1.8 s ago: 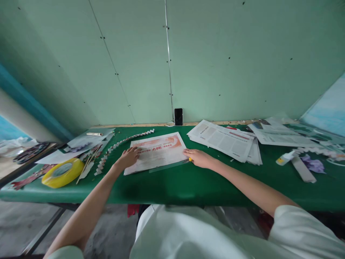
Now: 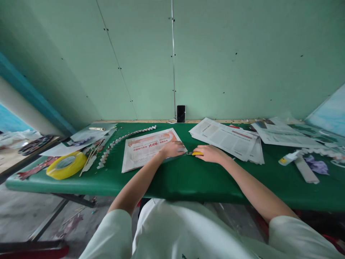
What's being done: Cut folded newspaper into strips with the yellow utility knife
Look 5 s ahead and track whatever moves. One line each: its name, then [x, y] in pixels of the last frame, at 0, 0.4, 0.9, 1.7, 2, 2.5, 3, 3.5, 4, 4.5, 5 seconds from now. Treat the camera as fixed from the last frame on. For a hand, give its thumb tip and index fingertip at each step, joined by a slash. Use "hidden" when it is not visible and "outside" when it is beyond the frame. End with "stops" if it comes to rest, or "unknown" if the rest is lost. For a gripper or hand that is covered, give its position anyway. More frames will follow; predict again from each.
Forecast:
yellow utility knife: [197, 153] [197, 153] [197, 153] [200, 148] [194, 157] [184, 161] [184, 161] [184, 163] [185, 161] [191, 161] [198, 150]
left hand: [185, 152]/[186, 151] [184, 151]/[186, 150] [184, 149]/[186, 148] [185, 152]/[185, 150] [182, 147]/[184, 147] [180, 151]/[182, 148] [178, 147]/[181, 147] [177, 148]/[182, 148] [179, 148]/[183, 146] [181, 153]/[185, 147] [181, 152]/[185, 148]
right hand: [197, 156]/[193, 153] [195, 157]/[192, 154] [195, 156]/[195, 155] [199, 151]/[197, 149] [192, 158]/[189, 157] [185, 162]/[177, 157] [184, 162]/[177, 154] [180, 164]/[174, 156] [179, 163]/[176, 155] [186, 162]/[182, 156] [197, 152]/[198, 151]

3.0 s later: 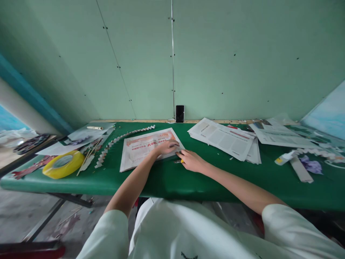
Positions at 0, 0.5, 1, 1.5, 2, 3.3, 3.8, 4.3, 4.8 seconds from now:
yellow utility knife: [182, 161] [182, 162] [184, 161] [189, 161] [197, 150] [196, 152] stops
left hand: [177, 147]/[180, 147] [175, 147]/[180, 148] [177, 148]/[182, 146] [180, 153]/[184, 147] [179, 151]/[184, 148] unknown
right hand: [182, 161]/[175, 154] [178, 164]/[173, 156] [178, 163]/[175, 155] [185, 162]/[180, 156] [195, 152]/[196, 151] [193, 153]/[194, 154] stops

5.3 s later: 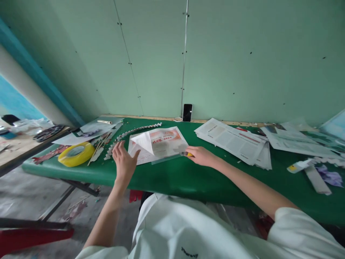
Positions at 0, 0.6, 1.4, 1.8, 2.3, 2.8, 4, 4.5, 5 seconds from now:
yellow utility knife: [189, 155] [170, 166] [170, 160] [170, 164] [171, 165] [180, 163] [172, 157] stops
folded newspaper with red headline: [157, 145] [158, 145] [159, 144] [159, 145] [159, 145] [165, 142] [167, 140] stops
left hand: [138, 150]/[127, 141] [137, 160]/[135, 161] [142, 166]/[144, 161] [142, 165]/[146, 163] [142, 167]/[147, 163] [159, 160]/[162, 161] [158, 163]/[162, 158] [160, 157]/[153, 161] [159, 151]/[153, 157]
right hand: [188, 157]/[187, 158] [170, 166]/[163, 163] [171, 160]/[167, 158] [171, 165]/[166, 162] [172, 166]/[167, 163] [180, 163]/[174, 161] [171, 158]/[168, 157] stops

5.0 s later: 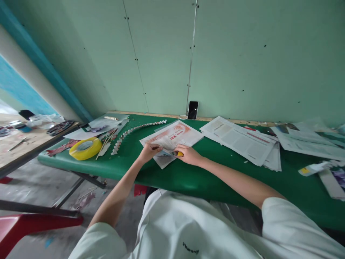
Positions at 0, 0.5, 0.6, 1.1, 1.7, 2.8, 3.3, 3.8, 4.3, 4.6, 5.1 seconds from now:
yellow utility knife: [180, 153] [181, 151] [181, 151] [183, 148] [190, 147] [248, 173] [197, 142] [190, 149] [200, 182] [215, 172] [216, 176]
folded newspaper with red headline: [172, 137] [172, 137] [172, 137] [172, 136] [172, 136] [171, 139] [169, 135] [167, 143] stops
newspaper sheet with blue photo: hidden hidden hidden hidden hidden [160, 145] [156, 140] [152, 160] [170, 182] [172, 179] [179, 185]
translucent plastic sheet: hidden hidden hidden hidden hidden [213, 166] [225, 156] stops
left hand: [164, 148]/[158, 153] [163, 146]/[160, 148] [164, 149]/[162, 148] [163, 149]/[161, 149] [162, 153]/[159, 154] [153, 144]/[154, 144] [132, 138]/[128, 145] unknown
right hand: [176, 156]/[173, 154] [180, 153]/[177, 152] [181, 152]/[178, 152] [179, 150]/[179, 149] [189, 149]/[183, 144] [236, 173]/[229, 170] [192, 144]/[190, 144] [184, 153]/[181, 148] [198, 174]/[189, 179] [207, 169]/[201, 173] [209, 172]/[204, 177]

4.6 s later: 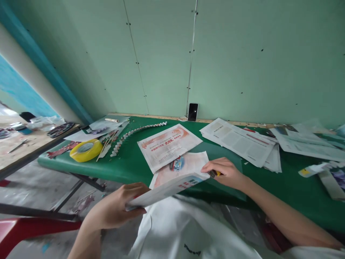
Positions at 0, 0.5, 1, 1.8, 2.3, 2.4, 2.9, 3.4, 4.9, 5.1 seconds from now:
yellow utility knife: [216, 173] [217, 177] [221, 180] [208, 173] [210, 175] [213, 175] [232, 172] [240, 158] [247, 174] [245, 166]
newspaper sheet with blue photo: [172, 180] [180, 187] [189, 195] [174, 193] [174, 191] [176, 190] [197, 186] [204, 163] [211, 172] [211, 168]
left hand: [146, 207]/[152, 200] [147, 181]/[153, 182] [164, 167]/[166, 157] [167, 166]/[170, 158] [162, 161]/[164, 162] [160, 157]/[162, 158] [156, 148]/[158, 148] [161, 156]/[167, 152] [163, 158]/[166, 156] [163, 149]/[163, 154]
right hand: [207, 170]/[202, 174] [210, 173]/[205, 178] [215, 177]/[211, 182] [197, 172]/[200, 181] [200, 176]/[197, 179] [204, 175]/[198, 177] [222, 168]/[219, 173] [227, 163]/[229, 163] [229, 159]/[237, 163] [228, 155]/[229, 155]

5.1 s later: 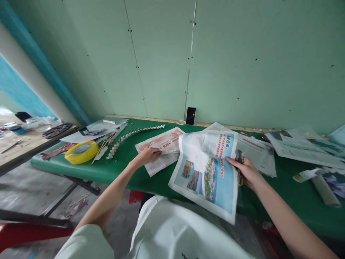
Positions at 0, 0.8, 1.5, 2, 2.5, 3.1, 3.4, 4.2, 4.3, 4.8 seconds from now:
yellow utility knife: [241, 171] [213, 205] [201, 178] [188, 169] [188, 156] [187, 156] [192, 157] [221, 181] [223, 191] [225, 199]
folded newspaper with red headline: [161, 148] [167, 143] [175, 137] hidden hidden [167, 146] [166, 146] [170, 143] stops
newspaper sheet with blue photo: [208, 173] [178, 180] [165, 163] [161, 170] [171, 164] hidden hidden [145, 149] stops
translucent plastic sheet: [224, 161] [224, 161] [224, 161] [224, 161] [224, 161] [224, 161] [224, 161] [206, 170] [205, 172] [206, 174]
right hand: [224, 159]/[225, 159] [191, 190]/[201, 197] [189, 162]/[191, 166] [185, 171]/[180, 165] [185, 159]/[187, 157] [184, 159]/[183, 155] [189, 159]/[186, 156] [215, 186]/[212, 170] [220, 206]/[211, 177] [227, 209]/[212, 184]

